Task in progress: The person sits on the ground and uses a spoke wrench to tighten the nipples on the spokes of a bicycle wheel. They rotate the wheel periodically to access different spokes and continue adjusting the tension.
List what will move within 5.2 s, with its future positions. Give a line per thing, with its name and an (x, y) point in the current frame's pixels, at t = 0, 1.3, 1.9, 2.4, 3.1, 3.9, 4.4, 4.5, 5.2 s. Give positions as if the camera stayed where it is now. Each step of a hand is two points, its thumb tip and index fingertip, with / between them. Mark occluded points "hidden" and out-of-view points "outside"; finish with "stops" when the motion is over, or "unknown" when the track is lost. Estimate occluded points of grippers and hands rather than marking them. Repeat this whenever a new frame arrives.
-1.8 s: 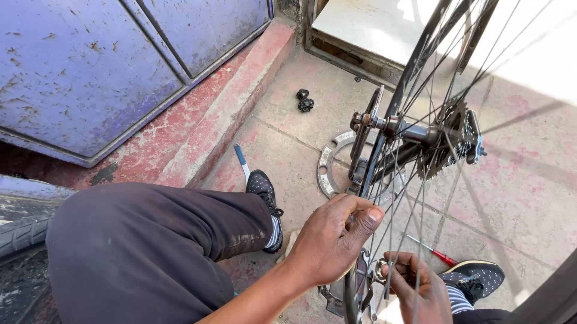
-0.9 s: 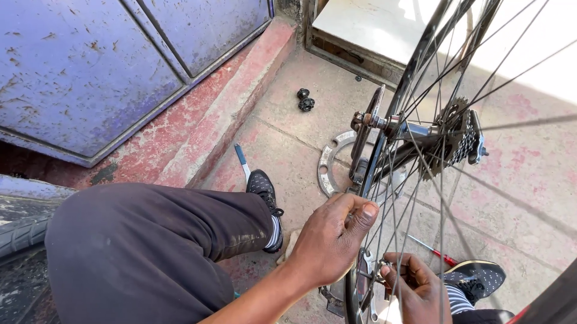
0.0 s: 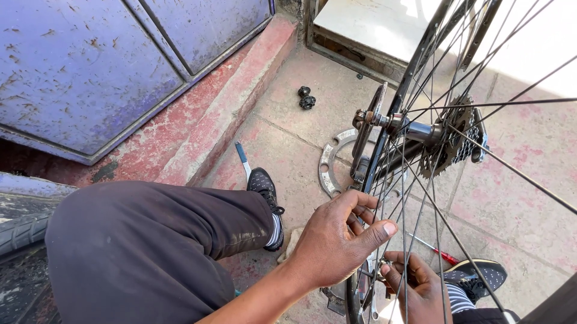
left hand: (389, 228)/(375, 210) (395, 228)/(384, 213) (369, 231)/(368, 209) (376, 204)/(373, 212) (351, 235)/(352, 222) (354, 246)/(355, 225) (384, 219)/(379, 225) (384, 218)/(378, 239) (379, 211)/(388, 224)

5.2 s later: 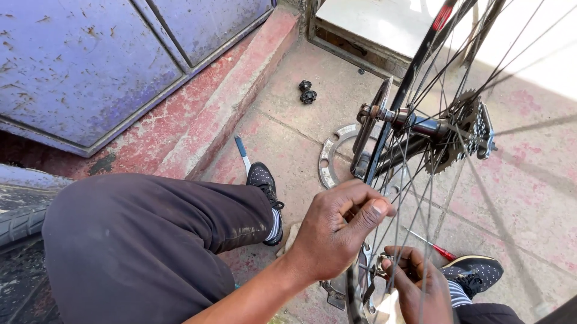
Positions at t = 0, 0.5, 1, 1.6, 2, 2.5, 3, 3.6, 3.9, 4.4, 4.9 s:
left hand: (384, 206)/(392, 218) (393, 214)/(380, 202) (397, 233)/(383, 201) (365, 221)/(365, 206) (356, 221)/(370, 206) (368, 216)/(366, 204) (381, 228)/(372, 219) (365, 227)/(367, 219) (359, 227)/(370, 230) (356, 226)/(367, 229) (369, 235)/(368, 237)

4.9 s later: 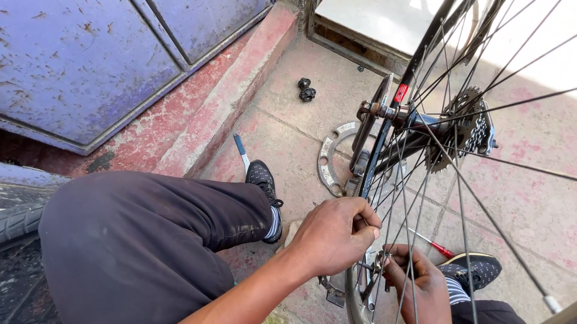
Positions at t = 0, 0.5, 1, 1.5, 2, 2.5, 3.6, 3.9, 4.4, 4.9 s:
round silver spoke wrench: (382, 259) (381, 259) (381, 260) (365, 254) (366, 256) (367, 262) (364, 264) (363, 262) (363, 258) (403, 244)
left hand: (370, 233)/(369, 234) (358, 232)/(363, 228) (359, 233)/(364, 227) (358, 234)/(365, 226) (361, 233)/(367, 228) (363, 235)/(367, 219) (365, 238)/(371, 226) (364, 237)/(370, 226) (369, 219)/(370, 217) (391, 232)/(383, 212)
right hand: (384, 260)/(383, 254) (385, 261)/(383, 252) (385, 261)/(383, 250) (370, 264)/(369, 247) (371, 266)/(369, 245) (373, 263)/(363, 248) (369, 272)/(364, 252) (366, 273)/(368, 255) (359, 269)/(362, 253) (405, 249)/(408, 235)

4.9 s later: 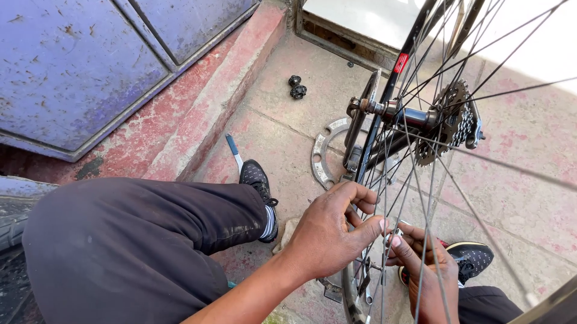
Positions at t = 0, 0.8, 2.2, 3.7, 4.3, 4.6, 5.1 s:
left hand: (379, 226)/(371, 206) (336, 219)/(337, 215) (340, 210)/(340, 213) (339, 211)/(340, 215) (344, 211)/(348, 214) (337, 224)/(359, 230) (338, 214)/(353, 222)
right hand: (396, 242)/(399, 228) (397, 242)/(395, 231) (393, 243)/(392, 231) stops

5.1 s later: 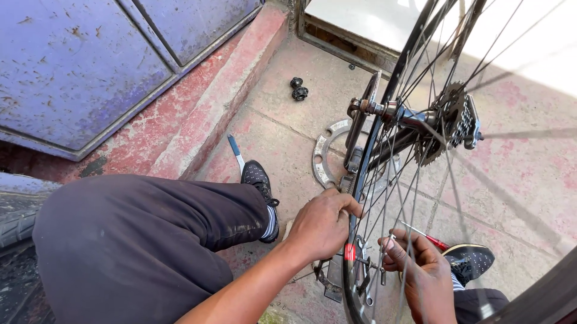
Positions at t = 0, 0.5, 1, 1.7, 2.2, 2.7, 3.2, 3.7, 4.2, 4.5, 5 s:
round silver spoke wrench: (388, 241) (389, 241) (388, 241) (385, 241) (371, 250) (376, 246) (368, 255) (363, 262) (360, 262) (360, 261) (368, 265)
left hand: (340, 213)/(355, 221) (366, 224)/(358, 208) (357, 225)/(363, 222) (361, 229)/(364, 227) (371, 231)/(368, 226) (354, 221)/(359, 213) (356, 219)/(359, 224) stops
right hand: (391, 246)/(392, 234) (390, 243)/(389, 235) (390, 244)/(390, 234) (386, 244)/(386, 234) (374, 257)/(376, 237) (381, 249)/(380, 233) (368, 261)/(366, 242) (361, 273)/(360, 256) (356, 274)/(358, 258) (352, 262)/(363, 265) (363, 264)/(366, 250)

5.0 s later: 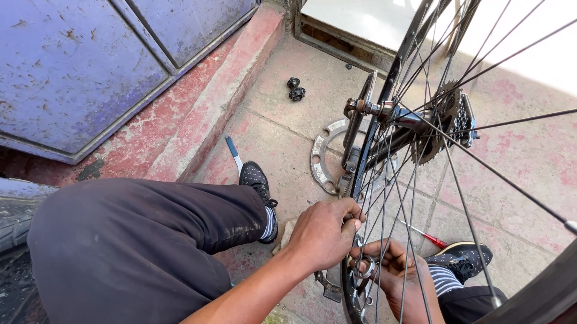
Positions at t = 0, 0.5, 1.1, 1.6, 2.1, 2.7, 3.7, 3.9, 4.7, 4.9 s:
round silver spoke wrench: (365, 266) (363, 265) (362, 263) (357, 263) (356, 262) (353, 268) (416, 240) (414, 240) stops
left hand: (353, 223)/(355, 228) (350, 222)/(355, 228) (352, 222)/(356, 228) (352, 224)/(354, 229) (351, 223)/(353, 228) (352, 225)/(356, 231) (366, 186)/(360, 199) (375, 218)/(372, 210) (374, 198)/(368, 207) (373, 197)/(367, 207)
right hand: (361, 266)/(363, 252) (362, 263)/(370, 255) (358, 261)/(364, 255) (359, 268)/(360, 255) (355, 264)/(355, 252) (347, 258)/(364, 274) (411, 246)/(412, 240) (409, 245)/(409, 242) (405, 246)/(405, 243) (406, 245)/(404, 243)

